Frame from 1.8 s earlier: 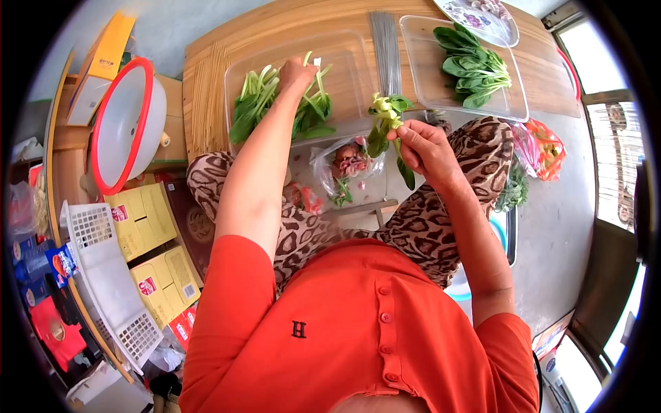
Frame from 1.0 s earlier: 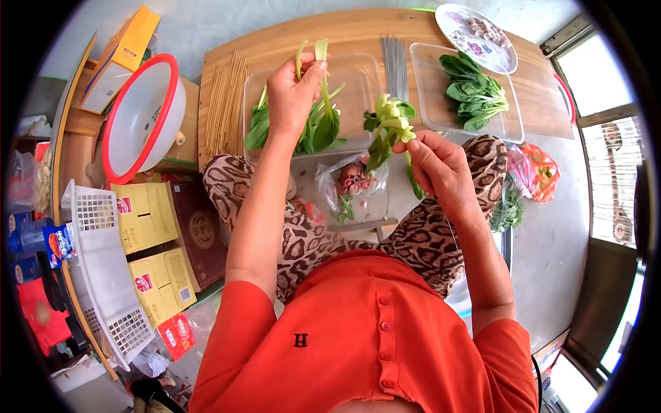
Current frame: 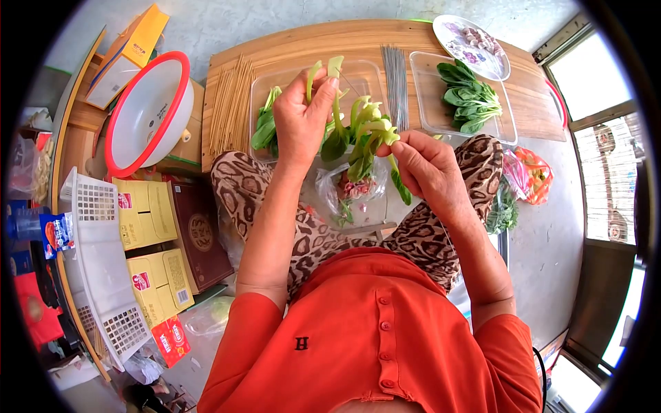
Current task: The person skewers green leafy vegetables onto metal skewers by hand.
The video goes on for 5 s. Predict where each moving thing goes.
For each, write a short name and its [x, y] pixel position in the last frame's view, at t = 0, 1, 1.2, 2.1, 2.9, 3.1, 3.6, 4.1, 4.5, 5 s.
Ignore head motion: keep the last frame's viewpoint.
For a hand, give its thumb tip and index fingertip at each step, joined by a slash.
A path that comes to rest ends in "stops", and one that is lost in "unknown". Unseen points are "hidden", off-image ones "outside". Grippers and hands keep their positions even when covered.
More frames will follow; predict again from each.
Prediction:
metal skewer with leafy greens: [374, 130] [376, 126] [368, 139] [362, 144] [366, 140] [371, 137] [384, 142] [424, 145] [418, 140] [388, 134]
green leaf with wide stalk: [337, 116] [363, 115] hidden hidden hidden hidden hidden hidden hidden hidden
green leaf with thin stalk: [310, 87] [313, 92] [314, 129] [315, 133] [331, 134] [335, 134] hidden hidden hidden hidden
left hand: [333, 81]/[334, 73] [319, 87]/[337, 81] [321, 93]/[345, 88] [323, 97]/[350, 95] [337, 108]/[363, 102] [342, 110]/[360, 102] [366, 120]/[378, 111] [318, 102]/[312, 102] [312, 109]/[310, 103] [325, 80]/[336, 73]
right hand: [396, 145]/[381, 156] [397, 137]/[383, 152] [392, 153]/[380, 168] [383, 159]/[373, 176] [390, 151]/[375, 167] [399, 147]/[383, 163] [414, 151]/[399, 168] [446, 157]/[433, 168] [438, 152]/[426, 164] [410, 145]/[397, 160]

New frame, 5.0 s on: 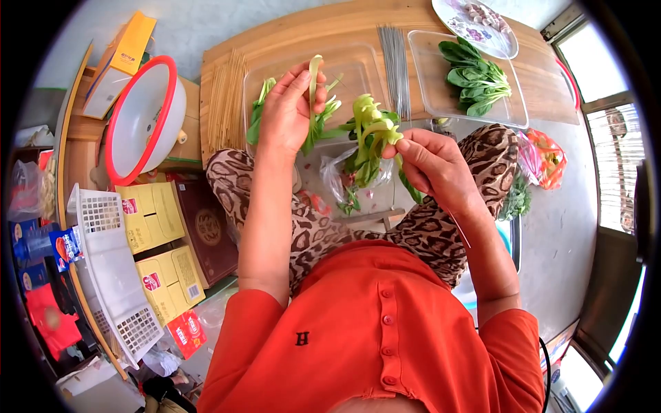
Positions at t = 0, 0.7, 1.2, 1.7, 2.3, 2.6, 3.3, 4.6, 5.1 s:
metal skewer with leafy greens: [376, 128] [359, 132] [360, 132] [359, 133] [369, 122] [394, 124] [418, 115] [359, 120] [357, 115]
green leaf with pale stalk: [313, 105] [314, 118] [316, 120] [315, 119] [353, 119] hidden hidden hidden hidden
green leaf with pale stalk: hidden hidden hidden hidden hidden hidden [334, 95] [319, 118] [334, 123]
left hand: [305, 72]/[318, 63] [301, 81]/[320, 69] [301, 81]/[320, 70] [302, 86]/[321, 73] [332, 91]/[342, 78] [302, 68]/[305, 63] [338, 86]/[336, 81] [321, 75]/[312, 73] [330, 83]/[325, 76]
right hand: [401, 140]/[388, 157] [389, 145]/[373, 164] [388, 145]/[373, 163] [387, 147]/[372, 166] [396, 137]/[380, 153] [426, 137]/[410, 150] [439, 132]/[424, 144] [390, 138]/[374, 156] [389, 136]/[373, 153]

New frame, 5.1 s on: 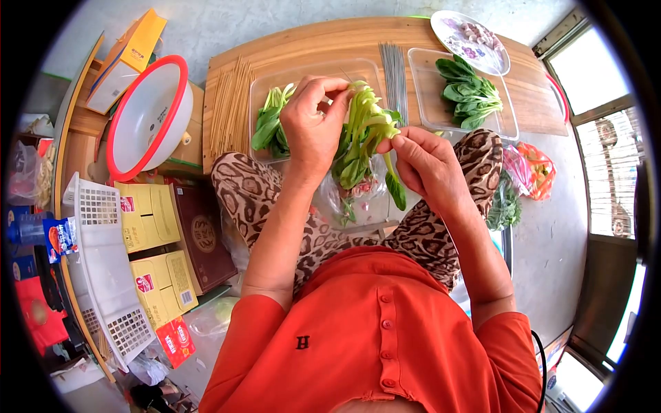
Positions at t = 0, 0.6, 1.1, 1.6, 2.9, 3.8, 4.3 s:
metal skewer with leafy greens: [369, 119] [407, 121] [415, 124] [393, 116] hidden [390, 117] hidden
left hand: [345, 90]/[341, 83] [305, 84]/[307, 79] [328, 105]/[328, 105] [339, 71]/[334, 69] [336, 80]/[331, 73] [326, 79]/[329, 69] [329, 113]/[330, 111]
right hand: [397, 137]/[383, 153] [435, 136]/[420, 148] [439, 139]/[425, 150] [419, 135]/[404, 147] unknown

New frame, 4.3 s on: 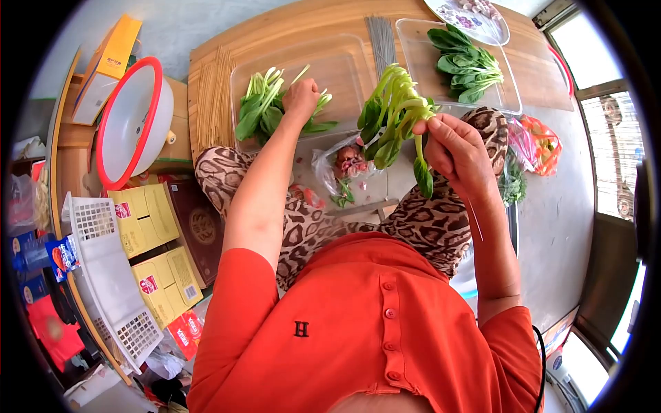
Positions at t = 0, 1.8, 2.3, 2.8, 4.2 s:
metal skewer with leafy greens: hidden hidden hidden [329, 117] [412, 105]
left hand: [315, 94]/[315, 92] [276, 65]/[303, 56] [275, 67]/[302, 58] [279, 71]/[303, 65] [329, 103]/[327, 95]

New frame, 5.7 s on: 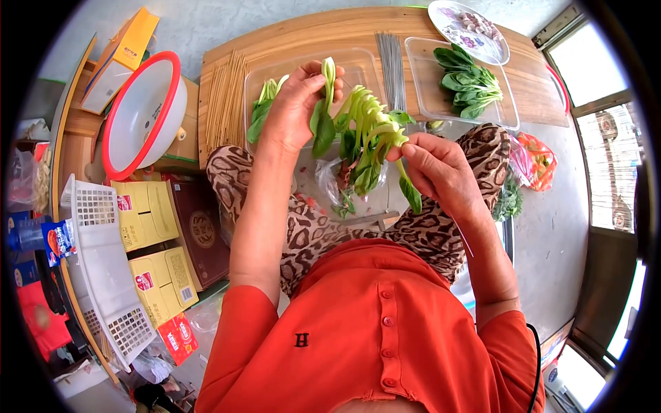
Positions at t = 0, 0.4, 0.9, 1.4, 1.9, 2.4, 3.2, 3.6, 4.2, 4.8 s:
metal skewer with leafy greens: [372, 124] [369, 121] [369, 122] [370, 123] [370, 122] [364, 117] [354, 122] [353, 126] [353, 131] [354, 136]
small bok choy sprig: [325, 108] [324, 107] [325, 107] [319, 104] [321, 105] [329, 115] [328, 121] [329, 126] [327, 131] [329, 133]
left hand: [323, 75]/[326, 67] [330, 82]/[321, 68] [331, 81]/[322, 69] [331, 82]/[321, 69] [334, 89]/[325, 77] [334, 95]/[328, 71] [353, 96]/[353, 94] [352, 102]/[353, 99] [344, 105]/[346, 102] [354, 109]/[353, 107]

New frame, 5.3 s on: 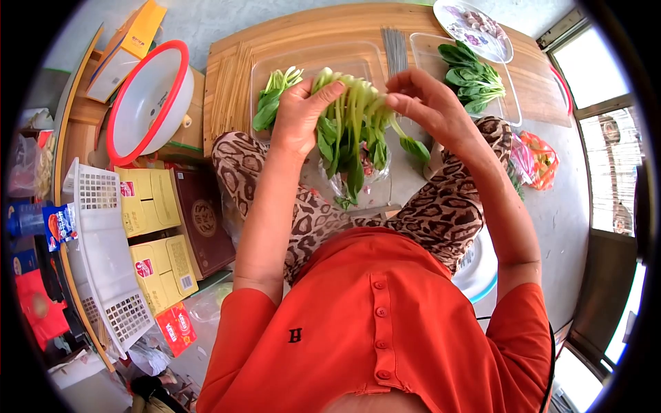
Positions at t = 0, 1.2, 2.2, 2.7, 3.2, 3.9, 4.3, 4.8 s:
metal skewer with leafy greens: [354, 107] [457, 36] [476, 79] stops
small bok choy sprig: [322, 105] [457, 14] hidden hidden hidden hidden hidden hidden
left hand: [344, 87]/[346, 83] [334, 98]/[339, 90] [356, 113]/[360, 109] unknown
right hand: [391, 98]/[393, 92] [513, 77]/[503, 77] [511, 101]/[509, 101] [474, 78]/[483, 63] [471, 61]/[474, 50] [397, 90]/[397, 90] [399, 89]/[401, 87] [402, 77]/[402, 83]

